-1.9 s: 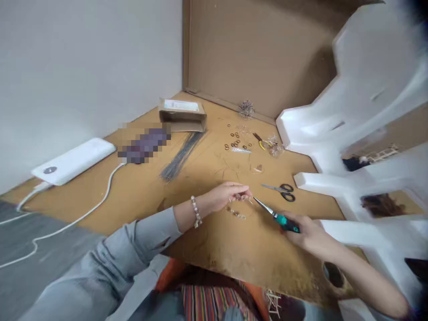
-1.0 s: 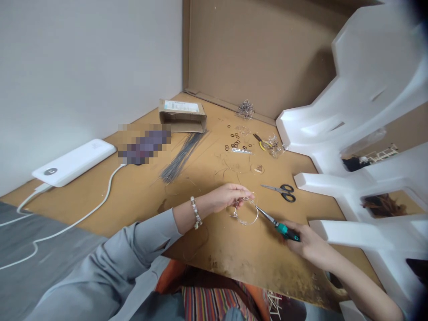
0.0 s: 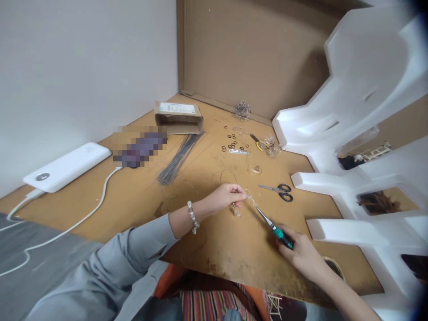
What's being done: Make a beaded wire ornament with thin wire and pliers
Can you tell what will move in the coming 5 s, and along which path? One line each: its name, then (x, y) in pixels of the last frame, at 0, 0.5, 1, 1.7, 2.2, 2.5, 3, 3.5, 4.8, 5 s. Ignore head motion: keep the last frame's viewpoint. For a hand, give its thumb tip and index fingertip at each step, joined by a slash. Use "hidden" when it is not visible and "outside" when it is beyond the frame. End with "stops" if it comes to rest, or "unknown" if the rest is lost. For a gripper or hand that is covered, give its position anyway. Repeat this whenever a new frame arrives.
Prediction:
green-handled needle-nose pliers: (275, 229) (290, 221) (275, 214) (274, 213) (273, 211) (275, 212) (278, 213) (280, 214) stops
beaded wire loop: (241, 205) (242, 206) (244, 202) (244, 203) (245, 206) (245, 205) (247, 205) (250, 202) (247, 203) (247, 203)
right hand: (282, 245)/(271, 231) (290, 235)/(285, 232) (282, 225)/(281, 214) (282, 223)/(281, 209) (282, 223)/(280, 211) (286, 220)/(283, 206) (297, 223)/(290, 213) stops

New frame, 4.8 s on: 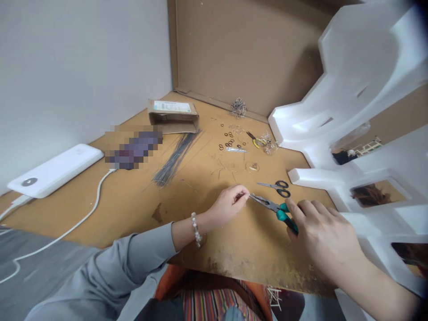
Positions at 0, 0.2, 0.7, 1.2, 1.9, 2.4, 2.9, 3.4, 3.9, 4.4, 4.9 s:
green-handled needle-nose pliers: (280, 210) (280, 210) (281, 212) (287, 212) (255, 209) (258, 215) stops
beaded wire loop: (246, 201) (246, 200) (246, 203) (243, 198) (245, 201) (251, 201) (250, 204) (251, 205) (248, 198) (243, 222) (247, 224)
left hand: (248, 196)/(249, 200) (249, 196)/(249, 200) (250, 197)/(249, 201) (245, 189)/(243, 194) (244, 188)/(241, 190) (248, 192)/(247, 198) (246, 192)/(245, 194) (249, 192)/(245, 197) (246, 189)/(243, 191) (250, 207)/(248, 211) (252, 212)/(246, 217)
right hand: (297, 219)/(289, 205) (295, 220)/(290, 207) (297, 220)/(291, 206) (297, 220)/(292, 204) (256, 215)/(258, 204) (258, 196)/(249, 194) (259, 196)/(251, 199) (262, 197)/(254, 189) (258, 197)/(253, 197) (266, 194)/(260, 191) (266, 163)/(262, 163)

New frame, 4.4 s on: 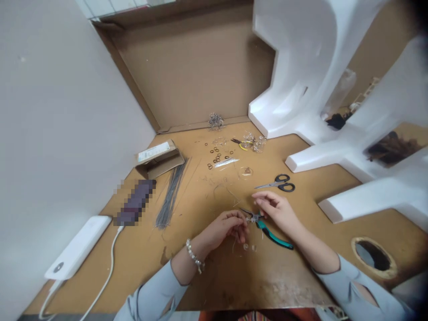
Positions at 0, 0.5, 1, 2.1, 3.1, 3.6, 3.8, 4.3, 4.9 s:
beaded wire loop: (243, 241) (247, 241) (247, 241) (236, 232) (245, 230) (236, 231) (234, 232) stops
left hand: (246, 220)/(246, 225) (248, 227)/(245, 234) (249, 228)/(246, 231) (241, 213)/(241, 218) (240, 222)/(241, 224) (240, 211)/(242, 215) (240, 212)/(239, 216) (238, 214)/(238, 217) (236, 215)/(238, 217)
right hand: (257, 200)/(253, 198) (250, 166)/(249, 166) (227, 169)/(226, 163) (239, 180)/(240, 179) (249, 212)/(253, 219) (244, 215)/(248, 216) stops

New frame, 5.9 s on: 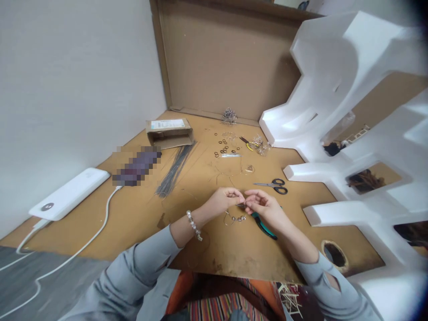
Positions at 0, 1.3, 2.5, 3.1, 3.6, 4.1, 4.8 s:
green-handled needle-nose pliers: (257, 217) (273, 210) (276, 201) (281, 200) (308, 190) (279, 202) (277, 202)
beaded wire loop: (235, 213) (235, 204) (235, 205) (236, 204) (235, 202) (237, 204) (237, 205)
right hand: (249, 202)/(247, 194) (287, 214)/(281, 209) (291, 199)/(278, 190) (291, 201)/(283, 187) (315, 198)/(312, 188) (288, 198)/(284, 186) (290, 194)/(282, 186)

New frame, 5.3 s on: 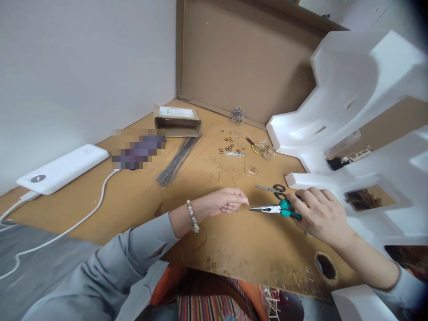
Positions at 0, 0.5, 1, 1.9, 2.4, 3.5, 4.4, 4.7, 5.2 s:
green-handled needle-nose pliers: (282, 210) (287, 212) (291, 214) (269, 211) (269, 211) (275, 219) (292, 211) stops
left hand: (248, 202)/(244, 203) (250, 202)/(245, 204) (248, 207)/(240, 213) (242, 205)/(236, 208) (242, 207)/(238, 209) (241, 192)/(233, 200) (242, 208)/(237, 212) (240, 191)/(236, 194) (237, 196)/(238, 192)

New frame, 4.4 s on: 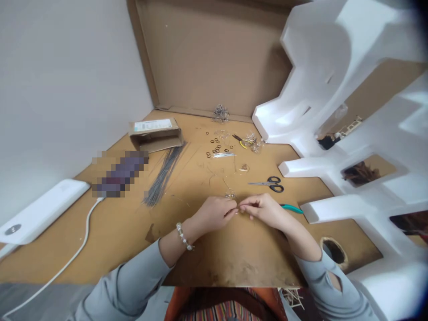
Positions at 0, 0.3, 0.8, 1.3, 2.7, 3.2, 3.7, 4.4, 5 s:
beaded wire loop: (233, 202) (234, 203) (237, 205) (235, 207) (231, 199) (231, 200) (230, 199) (232, 193) (234, 201)
left hand: (236, 210)/(232, 216) (231, 193)/(228, 197) (230, 198)/(231, 194) (230, 197)/(233, 196) (226, 184)/(226, 187) (229, 187)/(230, 190) (228, 185)/(228, 188) (226, 186)/(228, 185) (233, 195)/(235, 194)
right hand: (240, 208)/(238, 213) (252, 194)/(249, 198) (248, 196)/(245, 199) (247, 198)/(244, 201) (240, 200)/(235, 200) (243, 202)/(237, 196) (236, 202)/(238, 206) (245, 194)/(238, 194) (242, 199)/(235, 202)

